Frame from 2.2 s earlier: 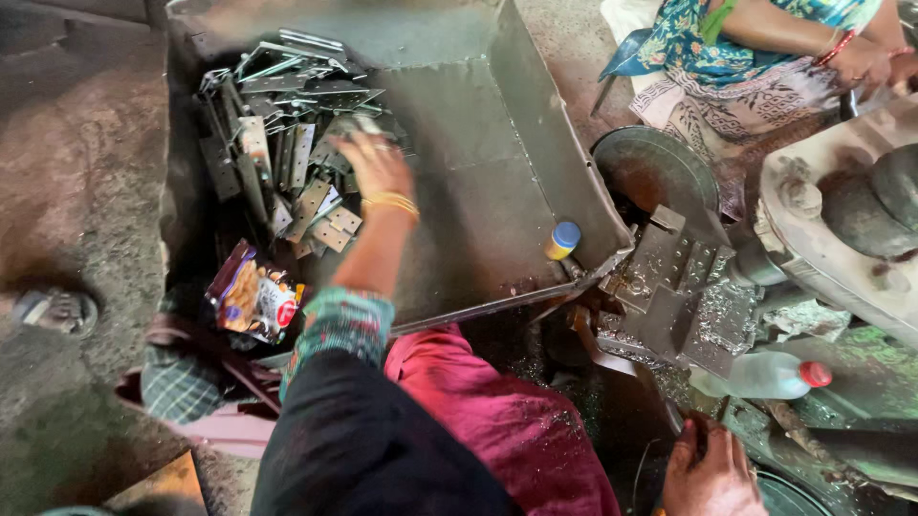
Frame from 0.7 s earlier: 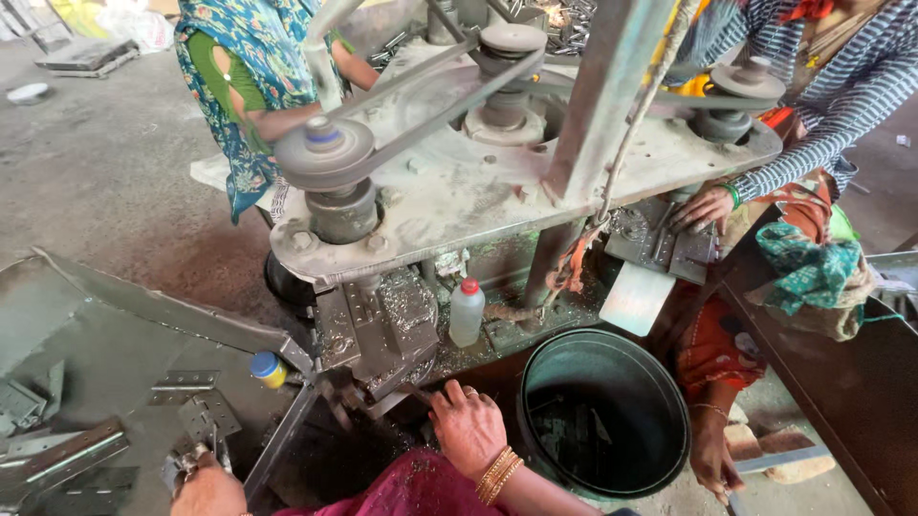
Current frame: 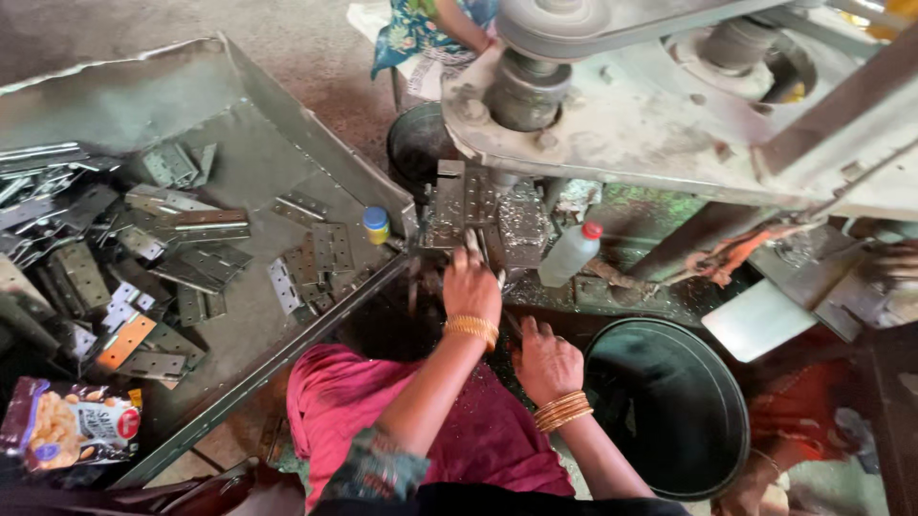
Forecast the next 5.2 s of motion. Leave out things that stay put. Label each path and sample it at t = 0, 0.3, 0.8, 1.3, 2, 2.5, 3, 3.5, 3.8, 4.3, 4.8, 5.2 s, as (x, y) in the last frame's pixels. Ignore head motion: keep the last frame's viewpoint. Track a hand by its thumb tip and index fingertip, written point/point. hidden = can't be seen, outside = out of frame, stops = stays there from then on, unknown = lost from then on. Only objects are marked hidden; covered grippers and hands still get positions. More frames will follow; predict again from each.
bent metal lever handle: (502, 312) (502, 320) (504, 322) (500, 335) (506, 316) (497, 310) (504, 320) (496, 336) (502, 328) (498, 334) (503, 323) (489, 327)
steel hinge: (475, 247) (470, 218) (471, 200) (473, 198) (476, 180) (477, 244) (475, 226) (474, 220) (475, 214) (475, 206) (471, 191) hidden
left hand: (496, 272)/(477, 242) (484, 256)/(476, 257) (478, 261)/(472, 256) (478, 245)/(473, 235) (478, 230)/(480, 213) (485, 280)/(469, 245) (492, 258)/(482, 249) (482, 253)/(478, 245) (479, 256)/(475, 249) (481, 244)/(478, 232) (483, 233)/(477, 222) (326, 245)/(318, 240)
right hand: (514, 348)/(527, 326) (506, 346)/(526, 325) (512, 358)/(527, 351) (513, 364)/(527, 360) (512, 363)/(527, 356) (512, 347)/(524, 331) (509, 352)/(524, 332) (513, 376)/(525, 362) (517, 370)/(529, 364) (516, 366)/(529, 360) (518, 367)/(532, 359) (513, 371)/(526, 366)

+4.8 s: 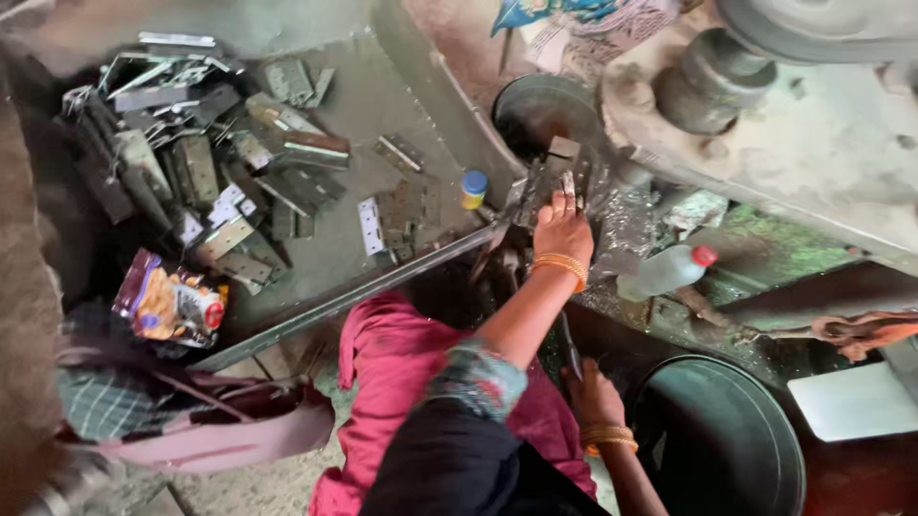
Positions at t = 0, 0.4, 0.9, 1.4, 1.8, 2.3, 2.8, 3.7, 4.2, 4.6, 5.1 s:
bent metal lever handle: (564, 327) (551, 328) (552, 321) (575, 326) (564, 337) (569, 323) (554, 335) (574, 326) (577, 329) (565, 343) (565, 348)
steel hinge: (422, 202) (411, 208) (508, 241) (585, 202) (585, 192) (588, 183) (584, 189) (581, 248) (577, 235) (578, 230) (583, 231)
left hand: (577, 232)/(572, 219) (414, 204)/(407, 197) (495, 234)/(492, 224) (575, 273)/(565, 251) (570, 258)/(565, 246) (564, 242)/(568, 223) (577, 225)/(577, 206) (590, 278)/(568, 265) (569, 270)/(561, 261) (575, 258)/(562, 247) (564, 266)/(558, 260)
right hand: (569, 375)/(584, 370) (566, 378)/(579, 377) (557, 376)/(570, 374) (576, 362)/(597, 354) (567, 374)/(582, 371) (565, 376)/(580, 375) (572, 381)/(580, 374) (574, 365)/(596, 352) (575, 353)/(597, 342) (574, 381)/(588, 376) (568, 382)/(580, 383)

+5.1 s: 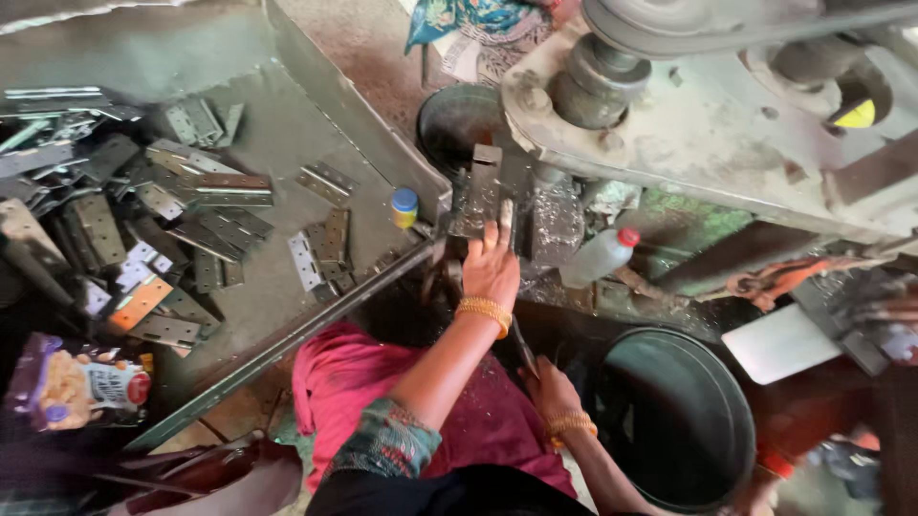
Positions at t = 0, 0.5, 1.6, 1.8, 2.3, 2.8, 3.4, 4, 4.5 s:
bent metal lever handle: (516, 333) (519, 319) (515, 308) (519, 307) (512, 318) (505, 318) (516, 320) (510, 322) (517, 330)
steel hinge: (509, 218) (505, 205) (495, 181) (507, 172) hidden hidden hidden hidden hidden
small steel hinge: (324, 182) (324, 182) (324, 182) (324, 182) (302, 179) (334, 168) stops
long brownish steel hinge: (232, 189) (232, 189) (232, 189) (232, 189) (232, 189) (214, 181) (517, 234) (511, 180) (521, 187)
left hand: (499, 254)/(494, 249) (503, 240)/(497, 235) (495, 221)/(493, 207) (501, 210)/(500, 194) (339, 184)/(293, 177) (221, 201)/(220, 192) (507, 258)/(503, 250) (502, 253)/(498, 253) (510, 230)/(506, 216)
right hand: (524, 365)/(536, 363) (525, 361)/(536, 358) (523, 357)/(535, 354) (529, 358)/(542, 351) (540, 376)/(541, 354) (528, 372)/(528, 356) (526, 364)/(533, 354) (523, 365)/(537, 360) (525, 358)/(537, 353)

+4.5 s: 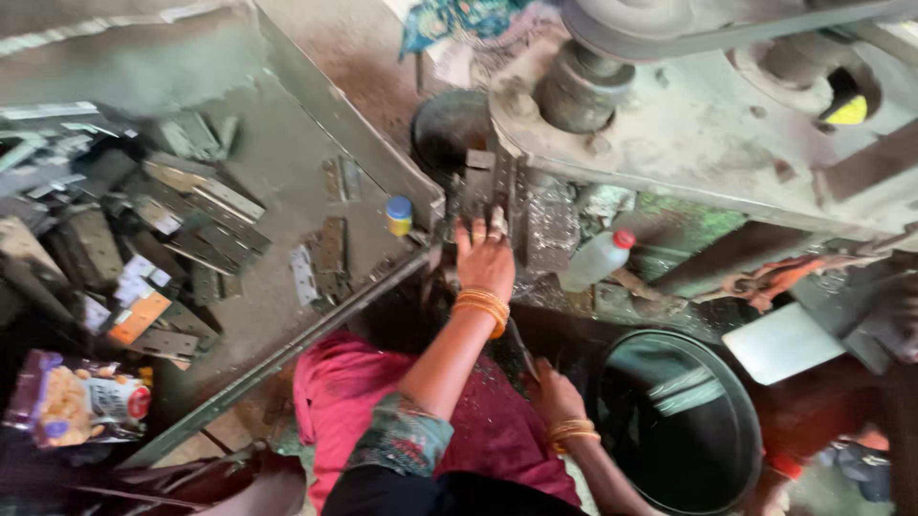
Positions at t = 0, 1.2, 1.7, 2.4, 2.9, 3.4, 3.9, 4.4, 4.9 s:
bent metal lever handle: (514, 331) (505, 306) (512, 323) (510, 326) (510, 316) (511, 315) (490, 318) (498, 320) (523, 270)
long brownish steel hinge: (505, 189) (515, 266) (502, 260) (495, 224) (489, 206) (471, 192) (432, 195) hidden hidden
shiny silver hinge: (304, 275) (304, 275) (304, 275) (304, 275) (304, 275) (304, 275) (304, 275) (289, 276) (419, 271)
left hand: (503, 231)/(499, 217) (492, 264)/(505, 245) (500, 272)/(488, 257) (501, 247)/(492, 236) (492, 233)/(489, 228) (492, 224)/(487, 206) (471, 215)/(466, 198) (320, 230)/(310, 214) (412, 270)/(400, 250)
right hand: (523, 359)/(535, 353) (523, 346)/(538, 332) (521, 356)/(541, 338) (525, 359)/(530, 352) (521, 360)/(534, 357) (520, 359)/(536, 354) (511, 352)/(524, 343) (516, 368)/(529, 361) (438, 300)/(443, 279)

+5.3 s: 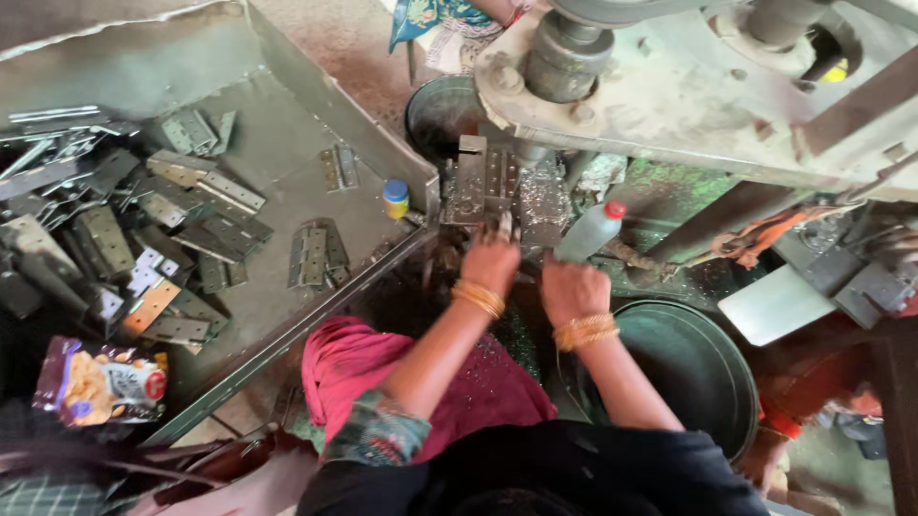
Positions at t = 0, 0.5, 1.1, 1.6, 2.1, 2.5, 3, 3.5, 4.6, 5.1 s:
bent metal lever handle: (531, 274) (532, 301) (529, 316) (529, 305) (525, 301) (532, 294) (527, 301) (521, 311) (509, 299) (517, 295)
shiny silver hinge: (502, 226) (508, 170) (514, 171) (510, 170) (505, 222) (515, 193) (509, 193) (505, 190) hidden hidden
dark steel hinge: (308, 257) (308, 257) (308, 257) (308, 257) (308, 257) (308, 257) (308, 257) (308, 257) (282, 242) (329, 234)
left hand: (499, 256)/(503, 258) (509, 227)/(501, 208) (522, 221)/(515, 202) (509, 213)/(511, 197) (510, 260)/(501, 233) (528, 217)/(521, 219) (510, 223)/(506, 215) (518, 221)/(511, 213) (333, 245)/(302, 236) (334, 242)/(333, 244)
right hand: (548, 279)/(550, 267) (540, 334)/(556, 328) (536, 344)/(549, 345) (538, 347)/(548, 345) (542, 338)/(556, 322) (539, 328)/(555, 312) (539, 337)/(554, 327) (539, 341)/(552, 336) (529, 346)/(542, 344) (533, 348)/(546, 345)

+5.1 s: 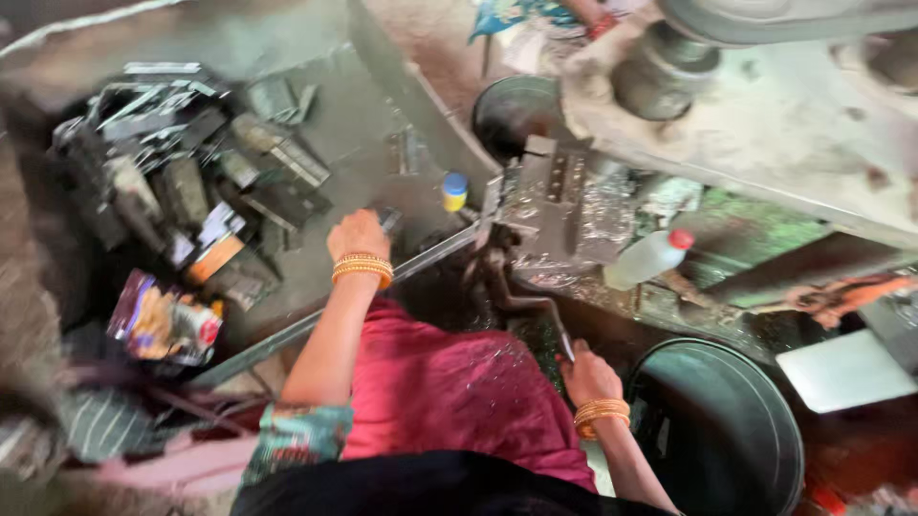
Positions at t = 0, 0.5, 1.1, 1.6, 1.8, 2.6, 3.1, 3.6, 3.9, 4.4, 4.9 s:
bent metal lever handle: (551, 304) (570, 315) (569, 306) (553, 311) (566, 313) (562, 309) (567, 300) (553, 321) (560, 312) (550, 306) (559, 318)
dark steel hinge: (382, 224) (559, 237) (566, 168) (564, 171) (566, 175) (568, 205) (555, 204) (554, 202) (554, 194) (554, 187) (561, 189)
left hand: (377, 231)/(376, 233) (554, 263)/(549, 259) (554, 238)/(551, 227) (557, 223)/(554, 207) (558, 226)/(562, 207) (573, 221)/(562, 204) (548, 243)/(545, 242) (545, 242)/(544, 236) (549, 231)/(544, 232) (550, 219)/(548, 216) (551, 216)/(553, 192)
right hand: (561, 360)/(575, 358) (575, 347)/(593, 336) (571, 353)/(586, 352) (572, 355)/(584, 346) (569, 357)/(581, 355) (565, 325)/(586, 314) (569, 339)/(590, 332) (568, 354)/(582, 354) (565, 351)/(580, 353) (569, 353)/(580, 350) (566, 362)/(580, 362)

